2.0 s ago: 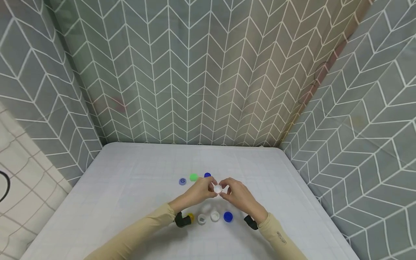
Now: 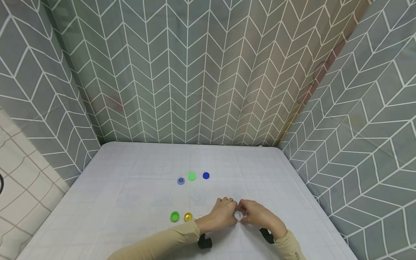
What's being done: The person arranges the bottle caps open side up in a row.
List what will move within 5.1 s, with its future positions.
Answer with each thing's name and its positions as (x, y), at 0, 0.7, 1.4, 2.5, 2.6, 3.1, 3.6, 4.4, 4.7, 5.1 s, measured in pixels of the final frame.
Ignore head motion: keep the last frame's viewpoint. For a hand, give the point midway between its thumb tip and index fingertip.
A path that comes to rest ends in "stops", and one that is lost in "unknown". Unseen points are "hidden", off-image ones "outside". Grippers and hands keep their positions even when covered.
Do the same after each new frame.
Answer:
left hand: (234, 220) (235, 220) (217, 203) (177, 183) (175, 183) (172, 185) (174, 187) stops
right hand: (238, 220) (236, 219) (220, 204) (185, 186) (184, 185) (178, 183) stops

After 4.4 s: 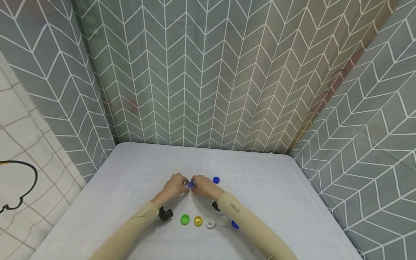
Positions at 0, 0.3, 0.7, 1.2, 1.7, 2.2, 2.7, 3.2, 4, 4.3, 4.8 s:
blue and white patterned bottle cap: (191, 185) (191, 185) (191, 185) (191, 184) (194, 182) (199, 181) (208, 182) (214, 185) (216, 184) (217, 185) (219, 187)
left hand: (187, 190) (187, 190) (187, 190) (188, 187) (191, 185) (197, 184) (206, 185) (212, 188) (214, 189) stops
right hand: (190, 188) (190, 188) (190, 188) (190, 186) (194, 185) (199, 184) (208, 185) (213, 187) (217, 188) stops

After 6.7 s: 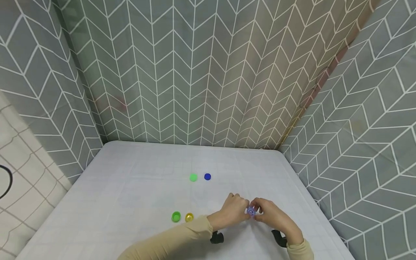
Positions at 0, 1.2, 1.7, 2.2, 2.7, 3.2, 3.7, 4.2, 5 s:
blue and white patterned bottle cap: (251, 211) (249, 217) (250, 220) (250, 220) (250, 220) (250, 220) (250, 220) hidden hidden
left hand: (247, 216) (245, 224) (242, 215) (226, 202) (208, 188) (194, 178) (189, 179) stops
right hand: (252, 216) (249, 223) (243, 213) (230, 202) (218, 190) (208, 183) (201, 180) (196, 179) (194, 181)

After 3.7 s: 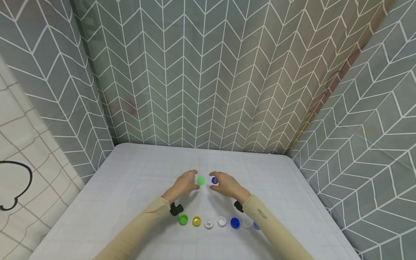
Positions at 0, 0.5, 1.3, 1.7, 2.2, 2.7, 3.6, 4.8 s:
light green bottle cap: (201, 181) (201, 181) (201, 181) (203, 181) (204, 182) (207, 183) (214, 186) (218, 185)
left hand: (196, 182) (196, 183) (198, 185) (199, 185) (202, 186) (204, 186) (213, 190) (216, 190)
right hand: (208, 183) (204, 182) (202, 184) (203, 184) (205, 185) (207, 186) (214, 189) (216, 189)

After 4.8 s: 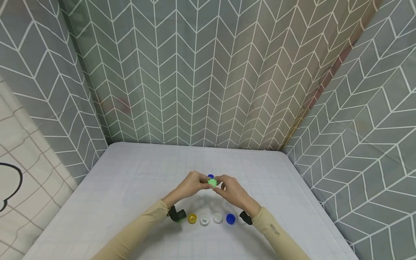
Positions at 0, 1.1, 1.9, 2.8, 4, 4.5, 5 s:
light green bottle cap: (213, 183) (214, 183) (212, 182) (225, 188) (260, 207) (263, 216) (263, 218)
left hand: (212, 187) (212, 183) (212, 185) (224, 192) (258, 211) (259, 222) (257, 225)
right hand: (212, 187) (213, 187) (211, 186) (225, 192) (260, 212) (266, 222) (266, 223)

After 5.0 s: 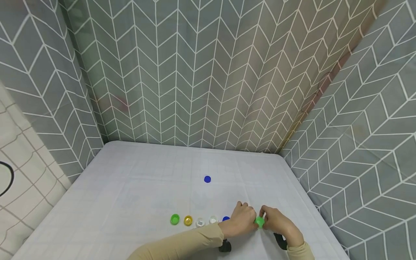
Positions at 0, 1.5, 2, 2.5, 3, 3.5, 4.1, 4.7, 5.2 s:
left hand: (254, 228) (238, 211) (217, 194) (205, 185) (200, 182) (199, 182) (203, 183) stops
right hand: (263, 226) (240, 209) (230, 198) (225, 187) (216, 181) (210, 180) stops

